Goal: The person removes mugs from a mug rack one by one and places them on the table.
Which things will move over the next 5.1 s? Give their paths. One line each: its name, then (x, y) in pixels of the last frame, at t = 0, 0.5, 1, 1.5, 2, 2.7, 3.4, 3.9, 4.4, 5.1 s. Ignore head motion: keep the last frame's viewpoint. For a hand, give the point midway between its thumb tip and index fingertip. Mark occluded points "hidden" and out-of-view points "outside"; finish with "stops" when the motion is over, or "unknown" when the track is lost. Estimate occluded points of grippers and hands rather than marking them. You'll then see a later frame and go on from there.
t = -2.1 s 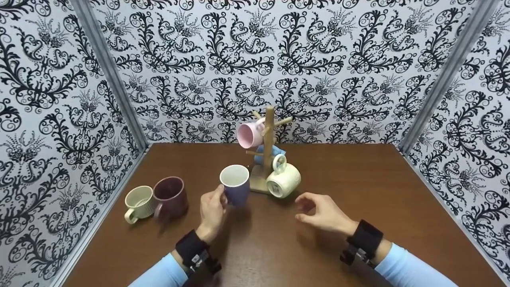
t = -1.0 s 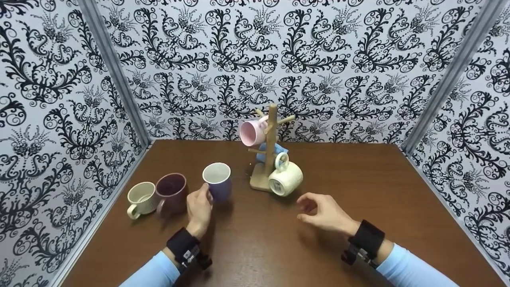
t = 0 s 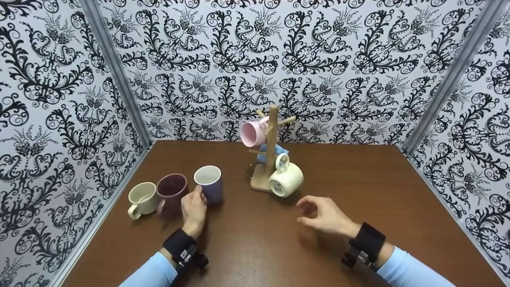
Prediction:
left hand: (203, 198) (202, 198) (200, 201) (201, 202) (199, 203) (208, 198) (253, 221) (259, 226) stops
right hand: (300, 217) (299, 218) (301, 216) (305, 206) (314, 189) (315, 183) (301, 180) (296, 178) stops

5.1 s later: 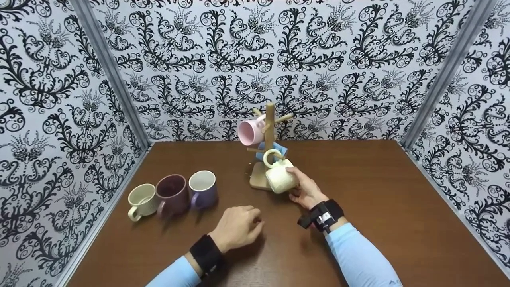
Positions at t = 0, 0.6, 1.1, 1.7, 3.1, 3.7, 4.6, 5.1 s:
pale yellow mug with ring handle: (282, 175) (288, 173) (295, 170) (297, 168) (303, 170) (303, 174) (305, 179) (302, 181)
left hand: (261, 225) (260, 226) (260, 226) (260, 226) (263, 212) (261, 205) (266, 193) (269, 182)
right hand: (291, 176) (294, 167) (299, 163) (301, 162) (305, 163) (303, 165) (305, 172) (302, 174)

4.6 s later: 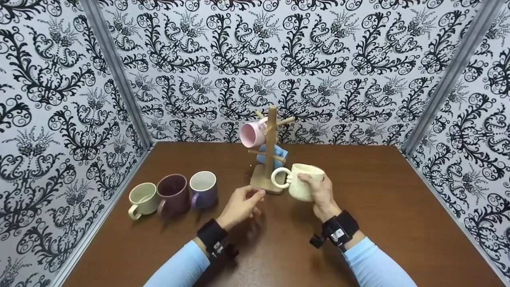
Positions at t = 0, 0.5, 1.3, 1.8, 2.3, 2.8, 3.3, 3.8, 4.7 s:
pale yellow mug with ring handle: (305, 182) (303, 184) (298, 187) (293, 189) (290, 192) (291, 192) (287, 188) (273, 179) (252, 182)
left hand: (266, 195) (270, 184) (275, 189) (271, 197) (272, 206) (274, 205) (277, 205) (265, 198) (245, 203)
right hand: (305, 175) (302, 177) (296, 182) (291, 187) (288, 190) (289, 189) (290, 186) (296, 184) (298, 195)

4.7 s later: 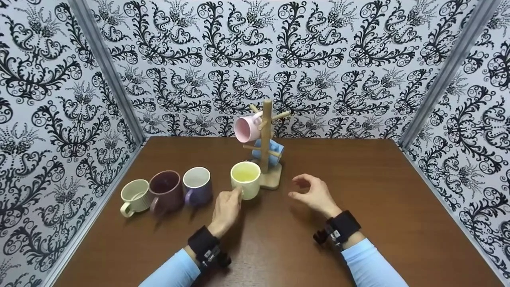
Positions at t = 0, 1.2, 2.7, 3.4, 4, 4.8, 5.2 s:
pale yellow mug with ring handle: (245, 179) (226, 183) stops
pink mug: (248, 128) (248, 128) (248, 128) (248, 128) (248, 128) (271, 128) (271, 120)
light blue mug: (268, 151) (268, 151) (268, 151) (268, 151) (268, 151) (276, 155) (279, 157)
left hand: (240, 200) (223, 200) (224, 202) (249, 147) (267, 128) stops
right hand: (293, 190) (293, 193) (290, 193) (291, 144) (282, 118) (281, 124) (280, 128)

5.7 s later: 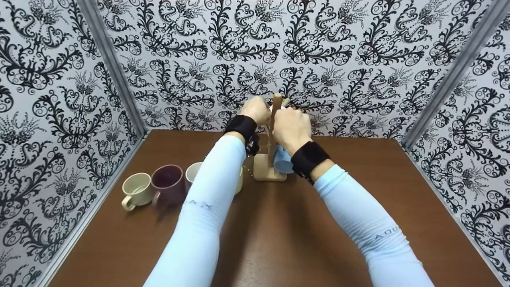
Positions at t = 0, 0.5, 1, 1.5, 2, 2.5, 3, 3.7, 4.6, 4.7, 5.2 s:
pink mug: (283, 121) (286, 126) (290, 130) (291, 130) (292, 129) (295, 127) (292, 130) (295, 128) stops
wooden mug rack: (272, 140) (274, 138) (267, 157) (271, 163) (268, 161) (280, 134) (279, 136) (280, 130) stops
left hand: (271, 117) (267, 112) (287, 116) (288, 117) (284, 114) (278, 105) (278, 108) (267, 119) (276, 191) (280, 201) (281, 215)
right hand: (282, 124) (289, 114) (290, 108) (293, 110) (297, 112) (300, 113) (301, 113) (311, 116) (304, 123) stops

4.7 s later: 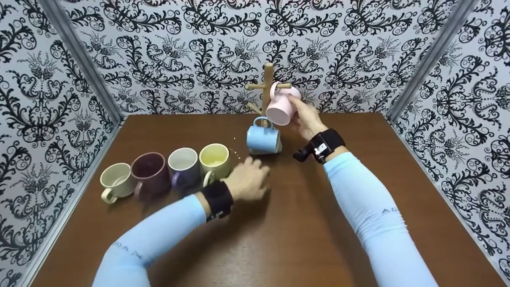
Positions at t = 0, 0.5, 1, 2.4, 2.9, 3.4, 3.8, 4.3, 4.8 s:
pink mug: (283, 106) (283, 106) (284, 107) (289, 102) (292, 101) (298, 101) (300, 100) (303, 99) (305, 101)
left hand: (269, 182) (271, 196) (268, 202) (262, 203) (262, 202) (263, 200) (265, 198) (268, 194) (267, 183)
right hand: (290, 101) (290, 100) (286, 97) (296, 88) (299, 87) (303, 87) (307, 83) (311, 84) (311, 88)

